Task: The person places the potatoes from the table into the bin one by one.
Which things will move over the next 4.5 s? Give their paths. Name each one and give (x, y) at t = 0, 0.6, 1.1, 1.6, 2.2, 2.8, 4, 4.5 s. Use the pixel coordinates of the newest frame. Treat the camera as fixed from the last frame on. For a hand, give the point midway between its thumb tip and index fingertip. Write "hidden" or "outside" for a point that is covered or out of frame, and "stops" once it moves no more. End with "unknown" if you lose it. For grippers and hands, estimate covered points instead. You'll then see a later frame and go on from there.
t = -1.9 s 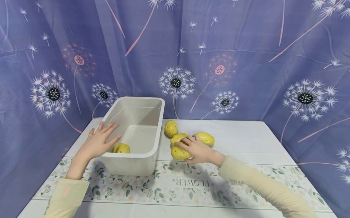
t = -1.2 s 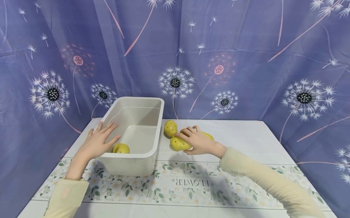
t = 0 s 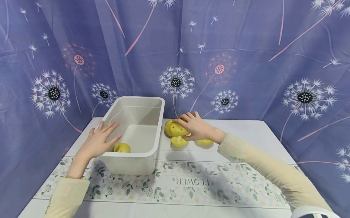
yellow potato: (178, 129) (176, 122) (173, 119) (170, 114) (166, 110) (161, 108) (154, 103) (154, 102)
right hand: (180, 129) (177, 123) (175, 119) (171, 114) (166, 110) (162, 108) (156, 103) (155, 102)

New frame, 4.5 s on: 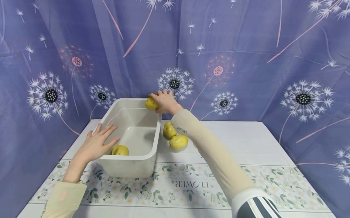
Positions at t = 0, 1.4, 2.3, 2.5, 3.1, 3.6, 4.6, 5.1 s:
yellow potato: (153, 104) (135, 141) stops
right hand: (154, 103) (156, 101) (171, 105) (173, 106) (176, 108) (180, 111) (183, 119) (183, 124)

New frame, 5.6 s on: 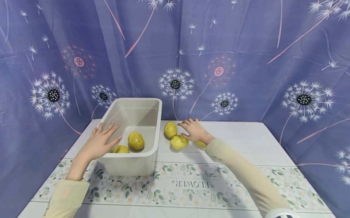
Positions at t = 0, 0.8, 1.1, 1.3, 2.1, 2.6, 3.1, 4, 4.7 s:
yellow potato: (179, 142) (179, 142) (179, 142) (179, 142) (178, 143) (178, 143) (178, 143) (179, 141) (181, 133)
right hand: (181, 129) (178, 136) (178, 138) (177, 139) (177, 142) (177, 143) (177, 144) (178, 142) (181, 133)

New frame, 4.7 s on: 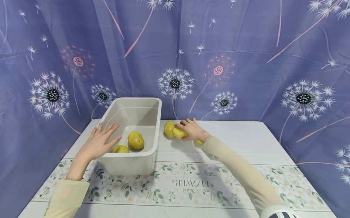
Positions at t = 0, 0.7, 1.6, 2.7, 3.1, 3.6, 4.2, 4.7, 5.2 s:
yellow potato: (180, 132) (182, 124) (180, 115) (172, 108) (170, 107) (164, 106) (158, 104) (151, 104) (145, 103)
right hand: (180, 133) (181, 124) (180, 116) (172, 108) (170, 107) (165, 106) (158, 104) (152, 103) (146, 103)

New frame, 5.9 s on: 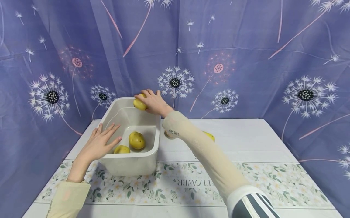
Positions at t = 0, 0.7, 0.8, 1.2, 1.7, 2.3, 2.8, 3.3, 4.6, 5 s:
yellow potato: (141, 103) (129, 130) stops
right hand: (141, 103) (147, 103) (148, 103) (153, 103) (160, 101) (167, 103) (172, 107) (173, 112) (169, 126) (169, 128)

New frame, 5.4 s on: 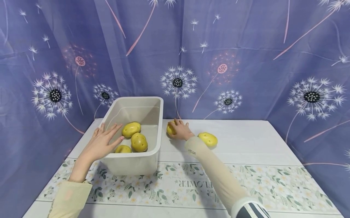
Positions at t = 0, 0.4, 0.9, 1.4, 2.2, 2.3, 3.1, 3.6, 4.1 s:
yellow potato: (172, 130) (172, 129) (172, 129) (173, 129) (175, 126) (175, 126) (181, 121) (182, 119) (183, 117)
right hand: (171, 129) (171, 130) (170, 130) (171, 131) (174, 128) (174, 128) (179, 124) (181, 123) (182, 120)

